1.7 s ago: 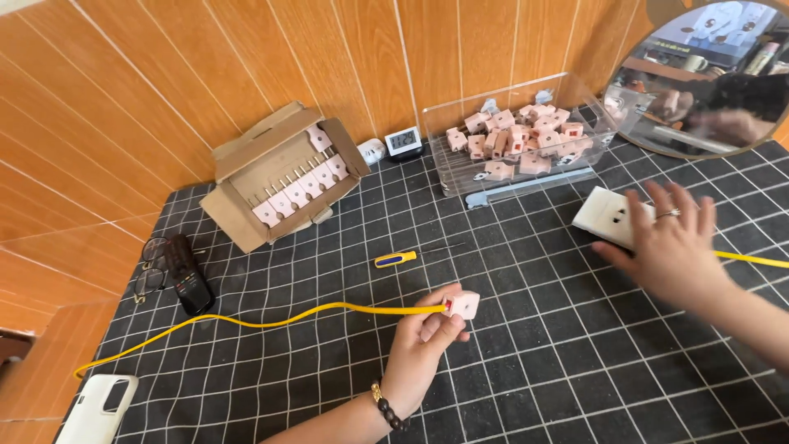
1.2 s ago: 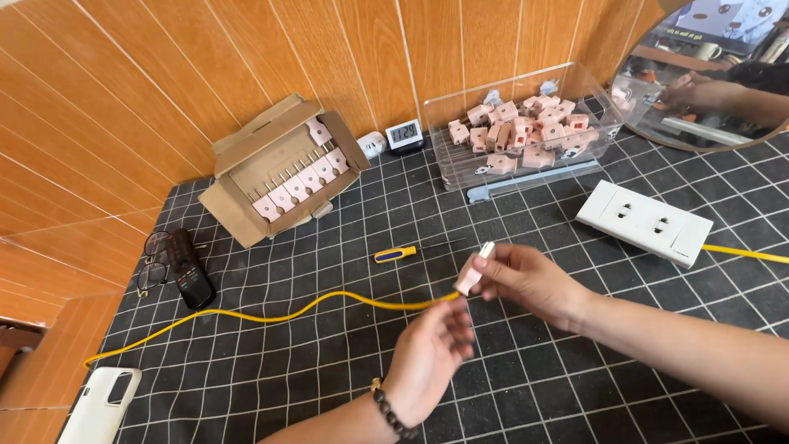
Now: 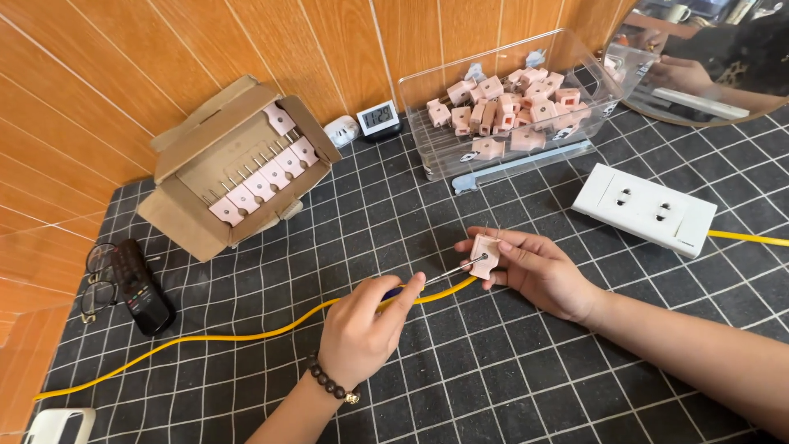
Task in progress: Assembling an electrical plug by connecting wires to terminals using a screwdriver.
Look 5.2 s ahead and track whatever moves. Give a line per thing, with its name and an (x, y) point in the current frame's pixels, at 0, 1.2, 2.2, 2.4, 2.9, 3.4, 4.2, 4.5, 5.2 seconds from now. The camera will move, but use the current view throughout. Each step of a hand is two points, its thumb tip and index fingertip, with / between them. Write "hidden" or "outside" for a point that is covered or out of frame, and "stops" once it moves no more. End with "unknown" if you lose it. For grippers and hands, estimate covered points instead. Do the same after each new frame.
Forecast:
left hand: (395, 289)/(419, 275) (404, 285)/(411, 266) (410, 288)/(412, 271) (400, 280)/(411, 269) (406, 288)/(409, 269) (396, 279)/(401, 262) (394, 280)/(398, 264) (398, 279)/(406, 269) (409, 287)/(415, 283)
right hand: (499, 245)/(466, 232) (483, 253)/(467, 233) (482, 254)/(466, 233) (482, 253)/(466, 234) (480, 255)/(465, 236) (479, 260)/(465, 240) (478, 258)/(464, 239) (480, 255)/(466, 237) (478, 253)/(481, 245)

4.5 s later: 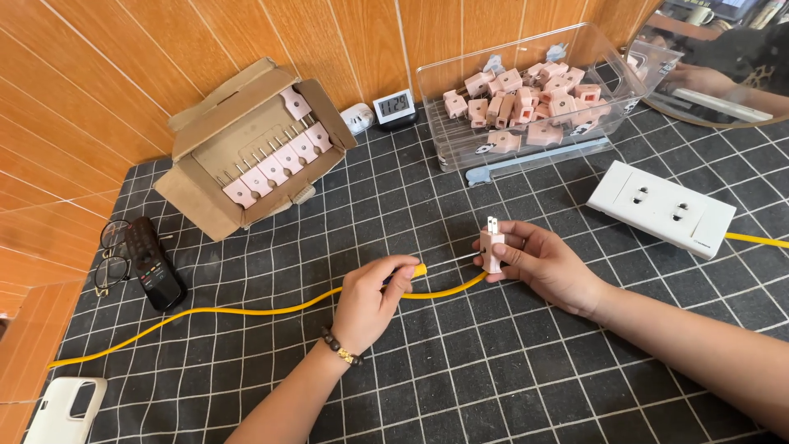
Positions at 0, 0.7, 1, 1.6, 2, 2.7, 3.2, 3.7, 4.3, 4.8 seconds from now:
yellow and blue screwdriver: (418, 270) (425, 281) (423, 275) (437, 335) (436, 333) (442, 340) (417, 279) (422, 277) (428, 278) (431, 279)
pink plug body: (493, 250) (511, 252) (512, 253) (518, 252) (532, 238) (555, 215) stops
metal plug prong: hidden hidden hidden (504, 230) (493, 222) (499, 236) (507, 237) (506, 237) (504, 244) (500, 248)
left hand: (410, 267)/(418, 258) (421, 275)/(428, 271) (424, 279)/(428, 262) (447, 298)/(439, 299) (446, 298)/(437, 294) (449, 308)/(444, 305) (423, 292)/(417, 260) (422, 281)/(423, 267) (423, 282)/(430, 266) (422, 288)/(429, 272)
right hand: (494, 247)/(480, 229) (492, 245)/(494, 237) (492, 251)/(489, 241) (517, 218)/(479, 231) (526, 216)/(527, 206) (505, 242)/(494, 240) (512, 238)/(502, 237) (512, 239)/(502, 237) (509, 245)/(501, 244) (505, 254)/(498, 251)

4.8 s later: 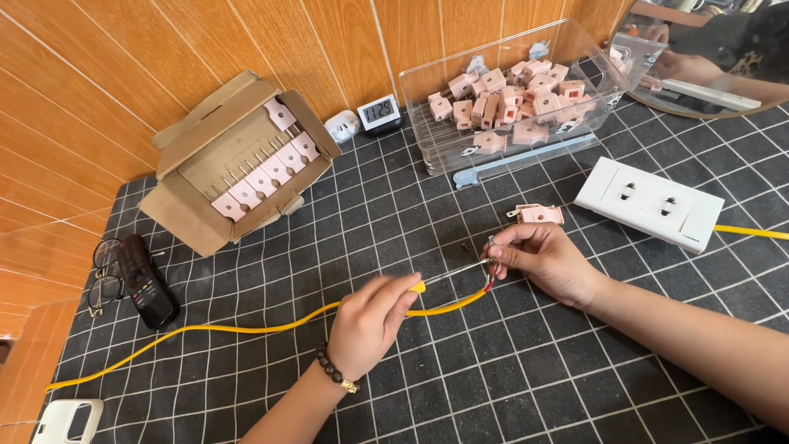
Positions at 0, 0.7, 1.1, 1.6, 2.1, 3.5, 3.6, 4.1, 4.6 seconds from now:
yellow and blue screwdriver: (419, 286) (413, 281) (432, 313) (409, 286) (420, 298) (435, 364) (433, 367) (443, 381) (441, 374)
yellow cable: (269, 331) (269, 328) (268, 328) (260, 324) (259, 316) (259, 323) stops
pink plug body: (541, 215) (541, 215) (541, 215) (541, 215) (541, 215) (509, 261) (499, 272) (481, 329) (478, 328)
metal plug prong: (489, 250) (485, 253) (489, 244) (490, 246) (479, 259) (462, 318) (461, 319) (474, 329) (471, 325)
left hand: (411, 296)/(417, 279) (406, 285)/(415, 270) (434, 316)/(430, 296) (409, 285)/(407, 272) (415, 284)/(415, 262) (440, 315)/(454, 313) (441, 318)/(452, 312) (448, 329)/(464, 324) (442, 321)/(460, 318)
right hand: (494, 256)/(487, 254) (489, 259)/(483, 257) (494, 248)/(488, 240) (496, 237)/(490, 239) (482, 261)/(478, 257) (497, 263)/(502, 283) (495, 282)/(488, 294) (471, 343)/(476, 355) (467, 343)/(475, 353)

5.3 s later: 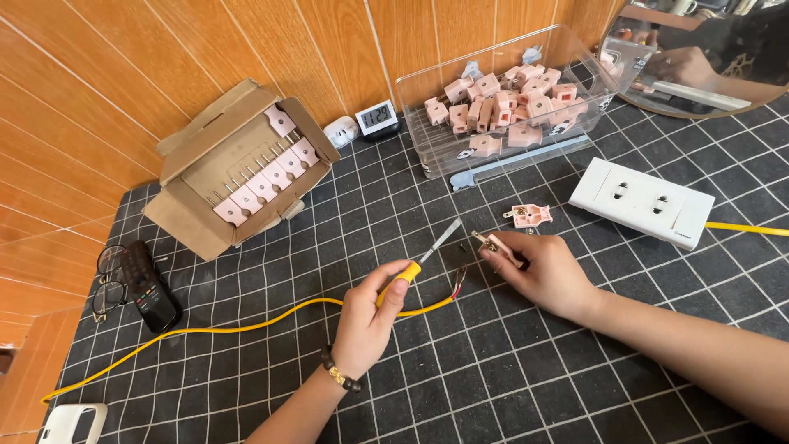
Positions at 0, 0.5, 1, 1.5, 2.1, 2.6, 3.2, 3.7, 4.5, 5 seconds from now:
yellow and blue screwdriver: (412, 271) (421, 292) (420, 293) (422, 293) (427, 286) (423, 287) (431, 287) (436, 290) (429, 290) (419, 294)
pink plug body: (502, 249) (504, 249) (505, 249) (502, 254) (499, 253) (500, 254) (501, 250) (504, 252) (530, 214) (532, 222)
left hand: (406, 287)/(413, 265) (419, 304)/(418, 284) (417, 303)/(416, 285) (417, 300)/(419, 288) (438, 302)/(433, 277) (425, 296)/(423, 269) (432, 296)/(432, 275) (437, 297)/(437, 279) (426, 291)/(435, 281) (433, 296)/(428, 275)
right hand: (486, 258)/(490, 259) (488, 255)/(483, 245) (491, 257)/(485, 244) (490, 263)/(483, 240) (492, 262)/(486, 239) (487, 263)/(483, 238) (489, 255)/(500, 264) (496, 256)/(502, 259) (530, 198)/(510, 210) (532, 211)/(502, 221)

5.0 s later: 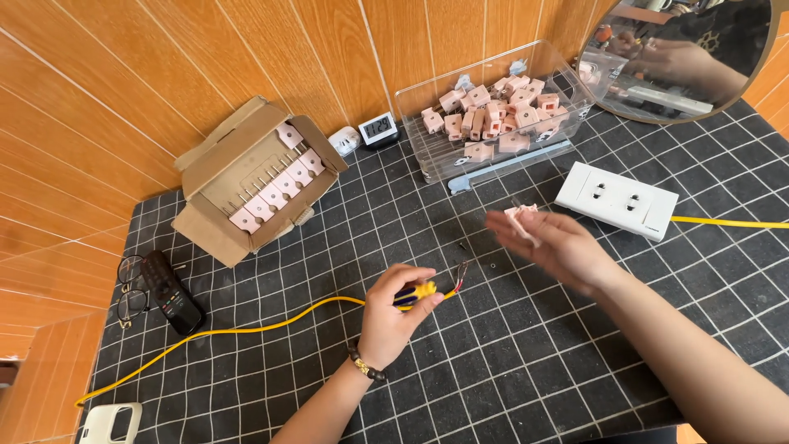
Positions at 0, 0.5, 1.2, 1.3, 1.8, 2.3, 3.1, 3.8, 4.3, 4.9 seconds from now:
yellow and blue screwdriver: (427, 290) (429, 317) (415, 302) (410, 301) (423, 321) (431, 323) (402, 276) (424, 290) (426, 290) (440, 296)
pink plug body: (521, 223) (499, 284) (490, 271) (483, 279) (473, 307) (474, 315) (491, 275) (494, 262) (496, 258) (503, 253)
metal plug prong: hidden hidden (485, 251) hidden hidden hidden hidden (490, 247) (489, 247) (497, 240)
metal plug prong: hidden hidden (435, 297) (433, 288) (454, 310) (456, 312) (470, 277) (481, 251) (482, 250) (491, 245)
left hand: (439, 291)/(434, 273) (448, 307)/(450, 283) (438, 295)/(440, 288) (434, 292)/(438, 288) (447, 308)/(453, 305) (449, 308)/(454, 304) (410, 286)/(403, 267) (418, 297)/(420, 285) (424, 296)/(424, 284) (440, 306)/(440, 290)
right hand: (521, 214)/(495, 223) (499, 278)/(489, 301) (485, 270)/(477, 283) (478, 280)/(470, 292) (471, 299)/(464, 323) (467, 310)/(469, 331) (480, 272)/(477, 288) (489, 265)/(483, 276) (489, 268)/(486, 268) (496, 260)/(495, 274)

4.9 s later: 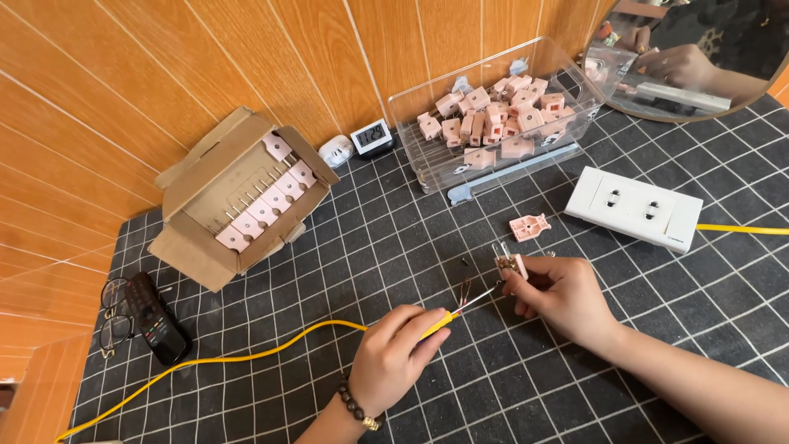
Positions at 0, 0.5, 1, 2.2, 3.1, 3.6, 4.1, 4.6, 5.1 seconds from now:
yellow and blue screwdriver: (444, 319) (424, 305) (433, 318) (438, 322) (432, 300) (398, 283) stops
pink plug body: (513, 268) (517, 266) (514, 271) (516, 276) (536, 232) (539, 227) (539, 227) (534, 234) (526, 253)
pink plug cover half: (529, 227) (529, 227) (529, 227) (529, 227) (529, 227) (521, 230) (524, 235) (516, 239) (505, 256)
left hand: (444, 330)/(444, 313) (426, 317)/(427, 298) (430, 325)/(434, 311) (437, 330)/(437, 315) (430, 310)/(429, 292) (400, 292)/(396, 273) (399, 296)/(399, 280) (406, 299)/(403, 277) (417, 338)/(443, 334)
right hand: (505, 276)/(505, 291) (509, 274)/(503, 288) (508, 283)/(498, 275) (511, 287)/(507, 289) (530, 245)/(523, 248) (529, 226)/(518, 219) (533, 229)/(519, 229) (527, 232)/(510, 235) (522, 248)/(503, 254)

